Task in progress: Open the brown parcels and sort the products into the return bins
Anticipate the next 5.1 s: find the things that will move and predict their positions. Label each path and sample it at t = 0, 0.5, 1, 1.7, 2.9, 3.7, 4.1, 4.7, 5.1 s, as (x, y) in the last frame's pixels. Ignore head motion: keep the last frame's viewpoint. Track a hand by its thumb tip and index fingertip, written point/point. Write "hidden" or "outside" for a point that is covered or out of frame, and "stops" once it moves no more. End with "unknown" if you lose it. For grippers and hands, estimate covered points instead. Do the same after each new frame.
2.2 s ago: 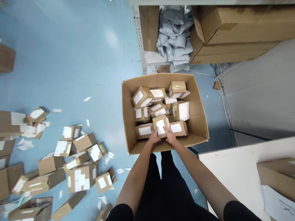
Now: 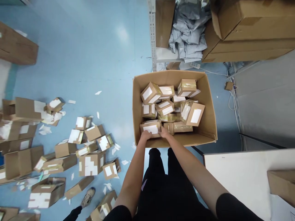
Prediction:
oblong brown parcel with white label: (151, 128) (150, 127) (153, 120) stops
small brown parcel with white labels: (165, 108) (165, 108) (166, 107) (164, 107) (154, 129) (154, 135) stops
thick brown parcel with white labels: (151, 94) (151, 94) (151, 94) (151, 94) (151, 94) (149, 93) (151, 96) (151, 123) (149, 137)
left hand: (152, 133)/(148, 131) (162, 124)/(160, 118) (163, 114)/(162, 106) (162, 110)/(160, 106) (145, 130)/(148, 120) (150, 104)/(142, 96) unknown
right hand: (158, 133)/(161, 128) (176, 125)/(177, 118) (172, 112)/(173, 105) (169, 109)/(168, 103) (160, 137)/(156, 130) (154, 100)/(149, 92) (158, 99)/(155, 95) (162, 137)/(160, 128) (160, 150)/(158, 135)

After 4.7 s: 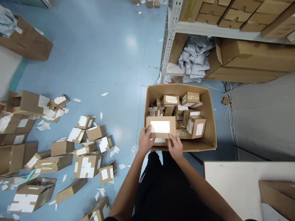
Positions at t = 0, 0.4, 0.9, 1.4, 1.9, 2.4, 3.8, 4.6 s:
small brown parcel with taped label: (171, 100) (171, 100) (171, 100) (171, 100) (167, 101) (168, 99) (232, 213) (240, 219)
thick brown parcel with white labels: (161, 127) (158, 138) (204, 128) stops
left hand: (153, 138)/(151, 125) (152, 152)/(150, 139) (167, 123)/(166, 111) (171, 105)/(172, 98) (165, 105)/(167, 99) (166, 104)/(167, 97) outside/(248, 219) outside
right hand: (170, 141)/(169, 133) (167, 153)/(166, 139) (173, 125)/(178, 113) (177, 105)/(178, 96) (173, 105)/(174, 98) (177, 104)/(178, 94) outside outside

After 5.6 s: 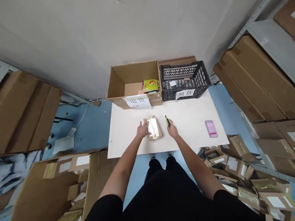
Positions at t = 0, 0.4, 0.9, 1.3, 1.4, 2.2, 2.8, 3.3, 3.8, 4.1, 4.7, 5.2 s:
small brown parcel with taped label: (153, 128) (153, 127) (153, 127) (155, 127) (155, 127) (157, 128) (158, 128) (158, 128) (163, 127) (163, 126) (159, 129) (159, 128)
yellow and black utility knife: (168, 122) (152, 122) (154, 133) (162, 138) (165, 134) (175, 129) (175, 129) (180, 133) (168, 115) (174, 128) (178, 132) (176, 134)
left hand: (151, 134)/(149, 121) (153, 134)/(150, 121) (154, 133)/(150, 121) (155, 132)/(152, 122) (156, 132)/(152, 122) (162, 133)/(162, 126) (163, 133)/(163, 126) (161, 131)/(160, 124) (159, 135)/(158, 129) (161, 139)/(167, 127) (167, 135)/(162, 126) (167, 134)/(162, 126)
right hand: (168, 127)/(169, 121) (153, 128)/(152, 120) (156, 139)/(155, 130) (164, 143)/(164, 134) (164, 139)/(167, 130) (173, 128)/(173, 128) (172, 127)/(174, 131) (176, 130)/(177, 134) (163, 117)/(169, 115) (170, 130)/(175, 128) (176, 128)/(178, 129) (172, 130)/(175, 134)

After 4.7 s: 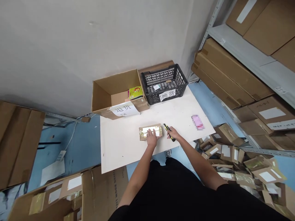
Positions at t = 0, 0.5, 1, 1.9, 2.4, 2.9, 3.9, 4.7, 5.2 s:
small brown parcel with taped label: (151, 132) (151, 132) (153, 131) (151, 136) (142, 133) (136, 133) (139, 135) (138, 135) (141, 134)
yellow and black utility knife: (169, 131) (167, 134) (174, 133) (173, 131) (159, 134) (144, 137) (136, 130) (140, 133) (152, 138)
left hand: (160, 136)/(154, 129) (160, 136)/(154, 129) (153, 132)/(150, 125) (153, 140)/(143, 133) (137, 139)/(131, 136) (138, 143)/(134, 137) (138, 143)/(138, 131) (137, 142)/(136, 131) (139, 139)/(138, 131)
right hand: (167, 128)/(168, 128) (163, 131)/(166, 134) (173, 132)/(173, 133) (173, 134)/(174, 131) (155, 133)/(158, 134) (137, 135)/(140, 137) (136, 132)/(138, 130) (139, 139)/(141, 135) (151, 141)/(153, 141)

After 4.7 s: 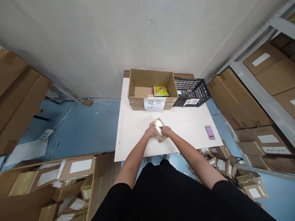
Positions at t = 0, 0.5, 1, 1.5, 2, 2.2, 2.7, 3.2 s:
small brown parcel with taped label: (159, 130) (162, 129) (166, 131) (167, 130) stops
yellow and black utility knife: (161, 128) (174, 135) (176, 125) (183, 135) (182, 133) (184, 137) (177, 122) (178, 128)
left hand: (157, 136)/(156, 126) (160, 133)/(159, 126) (169, 137)/(165, 130) (172, 137)/(171, 129) (172, 136)/(171, 129) (173, 136)/(171, 129) (167, 134)/(163, 130) (167, 137)/(170, 129)
right hand: (160, 134)/(162, 130) (173, 138)/(174, 138) (172, 130)/(176, 127) (182, 131)/(183, 135) (180, 131)/(182, 136) (182, 134)/(184, 138) (173, 124)/(177, 124) (174, 131)/(178, 129)

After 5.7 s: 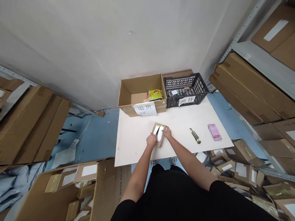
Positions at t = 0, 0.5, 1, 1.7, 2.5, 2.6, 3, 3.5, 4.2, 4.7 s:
small brown parcel with taped label: (159, 134) (158, 135) (159, 135) (159, 136) (158, 137) (158, 137) (156, 135) (137, 134) stops
pale pink product in plastic wrap: hidden hidden (153, 136) (153, 136) (153, 136) (153, 136) (150, 132) (159, 131) (161, 125) (159, 125)
left hand: (156, 134)/(152, 134) (152, 134)/(153, 139) (152, 135)/(153, 139) (154, 145)/(154, 148) (155, 150)/(154, 149) (155, 150)/(153, 150) (153, 146)/(152, 147) (136, 145)/(135, 145) (162, 132)/(160, 129) (158, 136)/(158, 130)
right hand: (163, 130)/(165, 126) (158, 131)/(162, 126) (161, 133)/(161, 130) (165, 135)/(165, 131) (157, 143)/(155, 133) (156, 142)/(155, 133) (159, 138)/(157, 130) (165, 146)/(163, 135) (169, 138)/(166, 129) (162, 132)/(163, 130)

